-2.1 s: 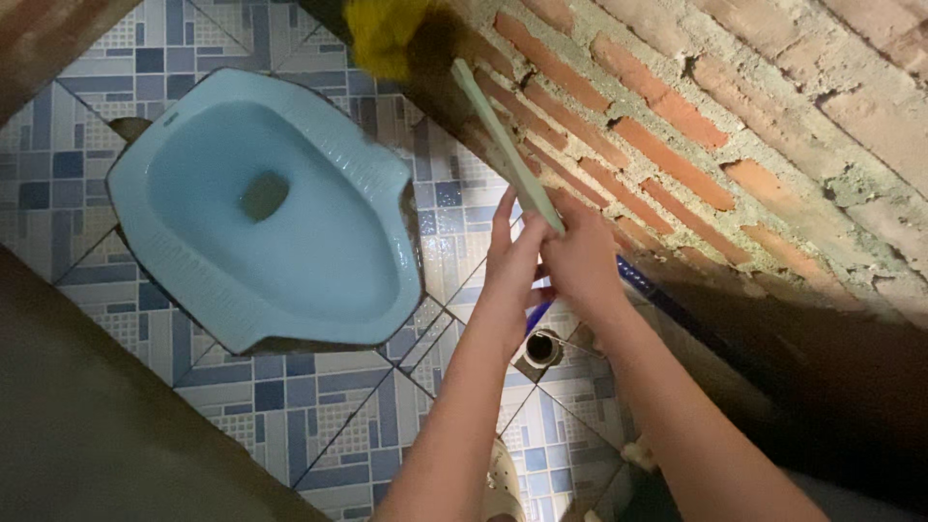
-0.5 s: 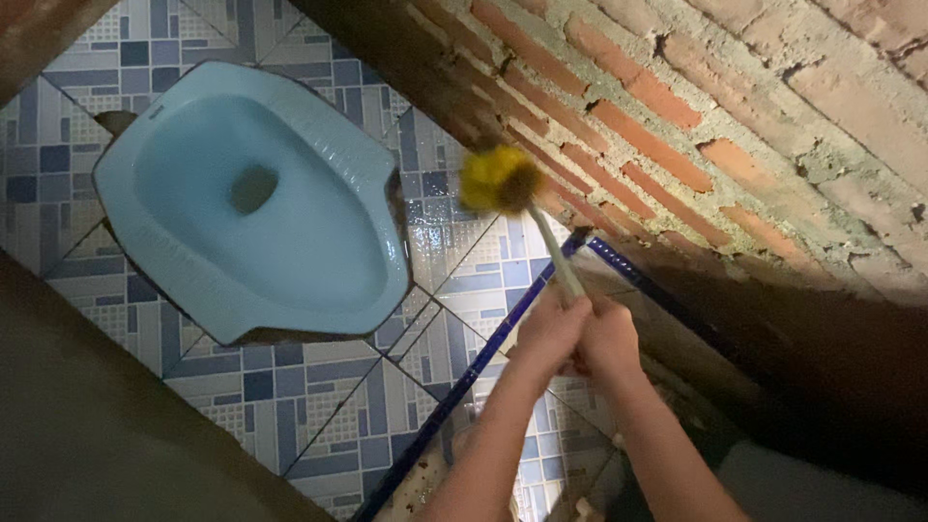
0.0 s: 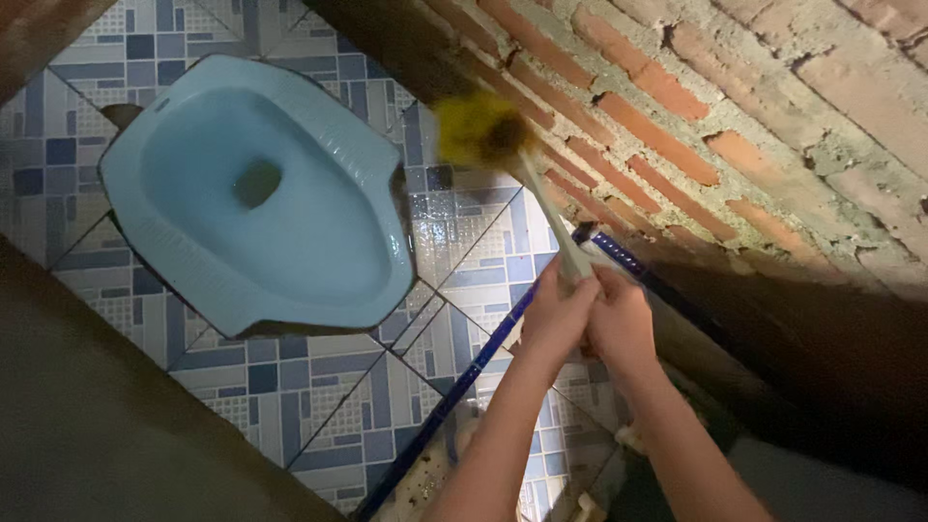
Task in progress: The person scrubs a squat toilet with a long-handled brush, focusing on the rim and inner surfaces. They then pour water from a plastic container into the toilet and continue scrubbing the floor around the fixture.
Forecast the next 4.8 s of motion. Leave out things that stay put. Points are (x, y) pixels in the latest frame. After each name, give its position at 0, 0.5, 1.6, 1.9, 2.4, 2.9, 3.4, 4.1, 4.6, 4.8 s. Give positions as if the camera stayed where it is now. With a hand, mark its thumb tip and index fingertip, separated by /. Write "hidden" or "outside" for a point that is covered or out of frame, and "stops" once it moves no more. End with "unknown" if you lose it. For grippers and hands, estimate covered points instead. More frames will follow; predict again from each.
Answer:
yellow toilet brush with pale handle: (528, 168) (524, 165) (293, 392) (269, 359) (223, 343) (356, 344) (291, 354) (316, 361) (358, 351) (326, 372)
left hand: (592, 279)/(561, 252) (573, 278)/(549, 256) (369, 366)/(372, 379) (339, 368)/(342, 374) (281, 367)/(322, 362) (396, 361)/(406, 360) (320, 360)/(331, 357) (274, 346)/(291, 327) (267, 338)/(284, 319) (263, 338)/(282, 317)
right hand: (581, 290)/(582, 270) (564, 275)/(565, 263) (369, 386)/(366, 371) (340, 376)/(340, 357) (290, 368)/(301, 346) (447, 351)/(446, 345) (375, 376)/(381, 361) (403, 373)/(412, 362) (458, 366)/(468, 362) (405, 388)/(418, 378)

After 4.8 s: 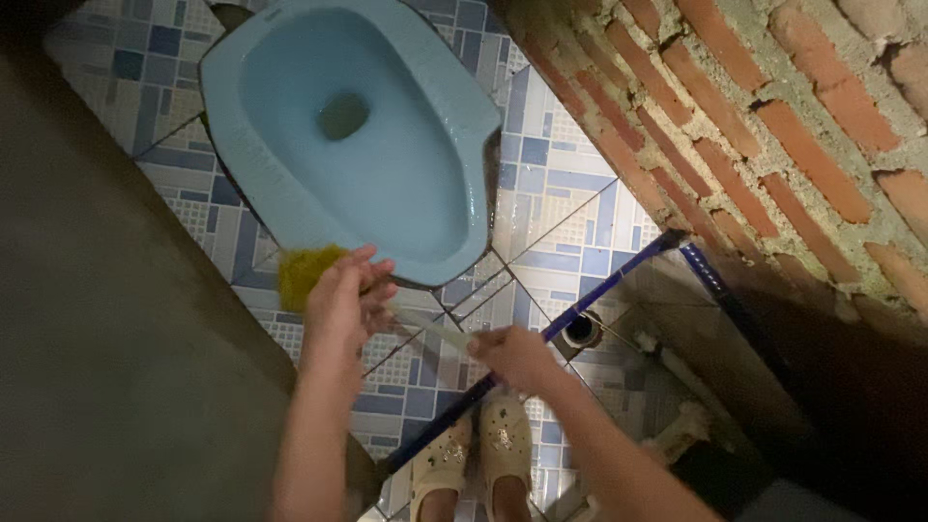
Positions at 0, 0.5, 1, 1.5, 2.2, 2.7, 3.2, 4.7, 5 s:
yellow toilet brush with pale handle: (389, 310) (466, 307) (496, 312) (422, 351) (472, 352) (493, 316) (576, 242) (550, 239) (534, 255)
left hand: (359, 264)/(375, 247) (366, 264)/(378, 244) (354, 259)/(365, 236) (358, 244)/(373, 227) (367, 256)/(379, 235) (387, 268)/(403, 248) (383, 267)/(394, 246) (394, 270)/(405, 256) (398, 270)/(409, 251)
right hand: (467, 344)/(475, 336) (576, 331)/(577, 341) (617, 340)/(606, 337) (518, 366)/(526, 359) (588, 355)/(583, 348) (615, 354)/(609, 349) (663, 321)/(666, 332) (559, 348)/(536, 367) (543, 372)/(515, 389)

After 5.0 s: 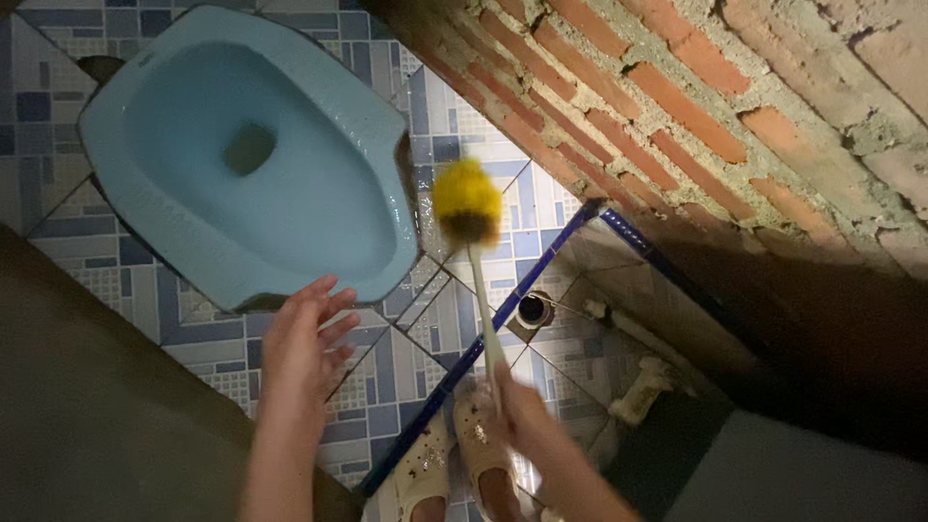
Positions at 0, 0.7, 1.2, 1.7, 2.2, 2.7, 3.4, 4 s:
yellow toilet brush with pale handle: (474, 254) (444, 176) (446, 192) (450, 179) (456, 193) (482, 188) (489, 216) (521, 224)
right hand: (505, 364)/(482, 387) (472, 245)/(459, 265) (511, 259)/(504, 245) (515, 259)/(520, 233) (521, 267)/(523, 239) (529, 260)/(537, 233) (541, 301)/(546, 273) (566, 312)/(576, 280)

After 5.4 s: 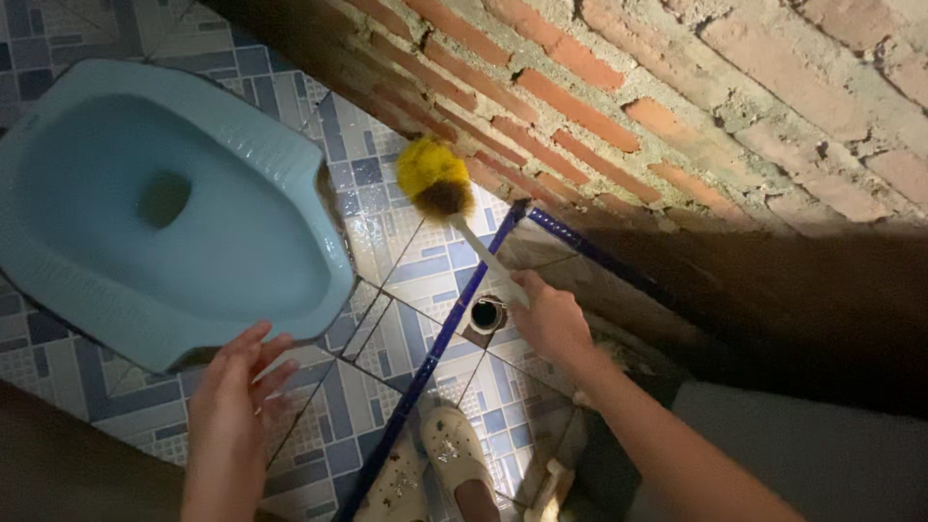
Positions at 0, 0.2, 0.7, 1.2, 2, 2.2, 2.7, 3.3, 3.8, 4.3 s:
yellow toilet brush with pale handle: (460, 225) (438, 264) (428, 279) (414, 250) (442, 213) (400, 290) (303, 380) (254, 415) (249, 400) (228, 349)
left hand: (244, 341)/(266, 328) (248, 340)/(271, 324) (262, 334)/(276, 321) (272, 331)/(290, 318) (273, 337)/(290, 313) (275, 338)/(288, 320) (231, 349)/(249, 327) (122, 371)/(141, 349) (149, 432)/(167, 408) (179, 435)/(187, 406)
right hand: (511, 310)/(514, 279) (504, 351)/(501, 319) (499, 358)/(499, 329) (470, 329)/(475, 297) (493, 292)/(497, 265) (477, 363)/(468, 331) (420, 430)/(395, 403) (372, 442)/(341, 420) (332, 394)/(331, 385) (314, 361)/(307, 346)

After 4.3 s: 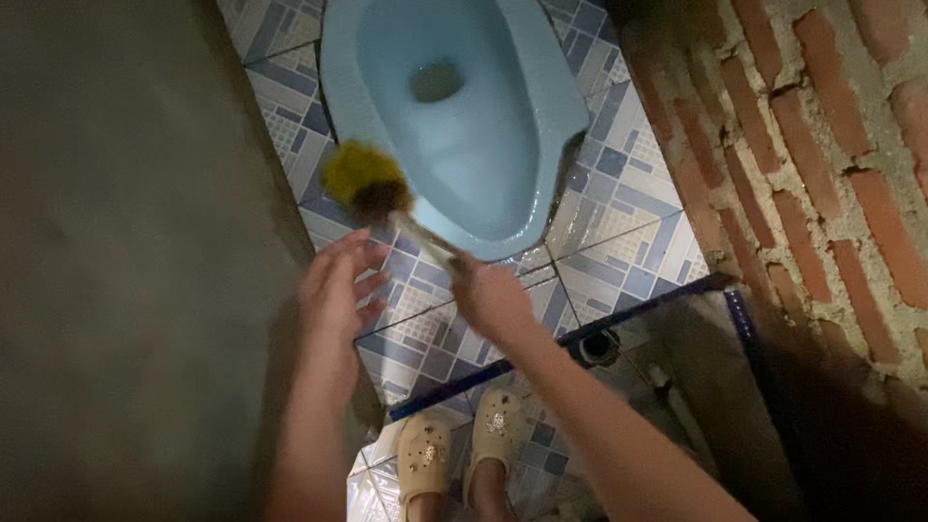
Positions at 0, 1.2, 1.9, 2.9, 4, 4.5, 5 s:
yellow toilet brush with pale handle: (400, 219) (400, 285) (382, 252) (394, 254) (378, 260) (388, 249) (402, 298)
left hand: (354, 259)/(364, 241) (383, 260)/(396, 235) (418, 315)/(428, 316) (439, 323)/(445, 320) (385, 320)/(431, 336) (389, 307)/(418, 305) (410, 305)/(418, 310)
right hand: (454, 275)/(453, 259) (460, 346)/(446, 315) (418, 340)/(417, 309) (525, 365)/(503, 371) (395, 337)/(417, 333) (438, 321)/(445, 287) (489, 361)/(471, 329)

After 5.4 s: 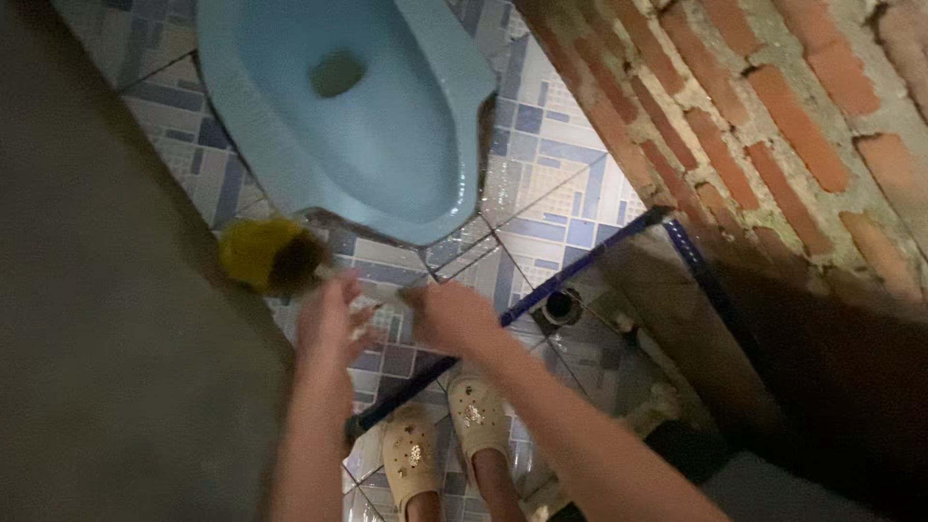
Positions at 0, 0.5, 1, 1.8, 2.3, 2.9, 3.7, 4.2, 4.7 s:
yellow toilet brush with pale handle: (334, 276) (415, 266) (493, 243) (543, 230) (546, 248) (556, 227) (499, 269) (379, 326) (463, 279)
left hand: (344, 281)/(352, 277) (349, 283)/(352, 280) (382, 270)/(380, 270) (404, 265)/(401, 264) (404, 264)/(402, 263) (404, 268)/(398, 268) (384, 280)/(388, 280) (363, 276)/(375, 271) (320, 280)/(332, 277)
right hand: (426, 323)/(402, 294) (509, 343)/(488, 302) (574, 328)/(570, 284) (578, 340)/(581, 304) (550, 354)/(567, 322) (563, 326)/(576, 301) (523, 387)/(538, 346) (450, 406)/(435, 362) (559, 358)/(540, 312)

